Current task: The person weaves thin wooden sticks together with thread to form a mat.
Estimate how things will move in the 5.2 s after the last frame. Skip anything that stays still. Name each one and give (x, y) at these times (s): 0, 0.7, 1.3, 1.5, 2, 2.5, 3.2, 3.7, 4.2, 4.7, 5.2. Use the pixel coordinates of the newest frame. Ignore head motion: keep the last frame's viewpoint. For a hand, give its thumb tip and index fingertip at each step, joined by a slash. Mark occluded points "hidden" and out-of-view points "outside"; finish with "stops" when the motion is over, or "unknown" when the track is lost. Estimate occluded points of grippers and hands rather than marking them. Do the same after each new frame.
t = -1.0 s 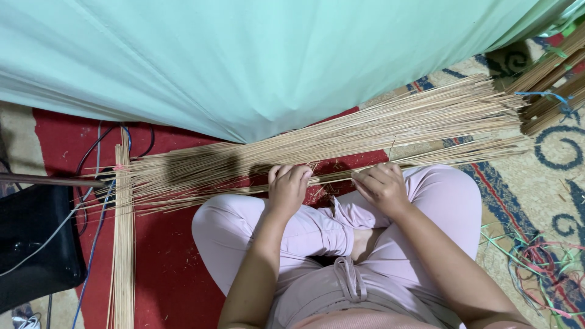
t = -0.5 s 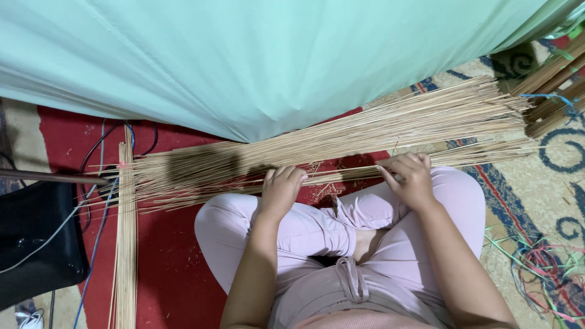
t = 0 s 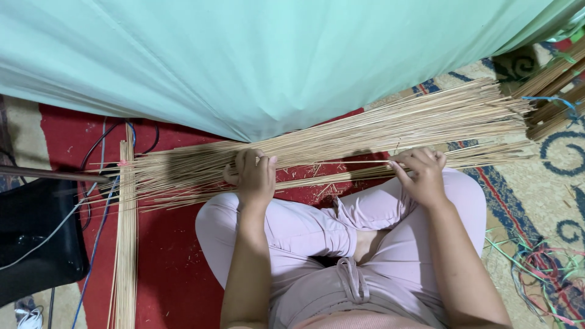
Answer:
thin wooden stick: (338, 163) (338, 167) (358, 156) (358, 163) (333, 170) (283, 183) (255, 186) (257, 187) stops
left hand: (275, 158)/(268, 168) (298, 174)/(294, 172) (269, 169)/(253, 152) (318, 176)/(310, 164) (309, 176)/(306, 173) (330, 180)/(326, 180) stops
right hand: (391, 162)/(393, 161) (384, 167)/(378, 165) (408, 160)/(405, 157) (393, 162)/(386, 160) (372, 168)/(369, 165) (354, 179)/(353, 177) (350, 181)/(350, 177) (358, 175)/(358, 173) (352, 180)/(352, 177) (356, 179)/(359, 179) (359, 177)/(360, 176)

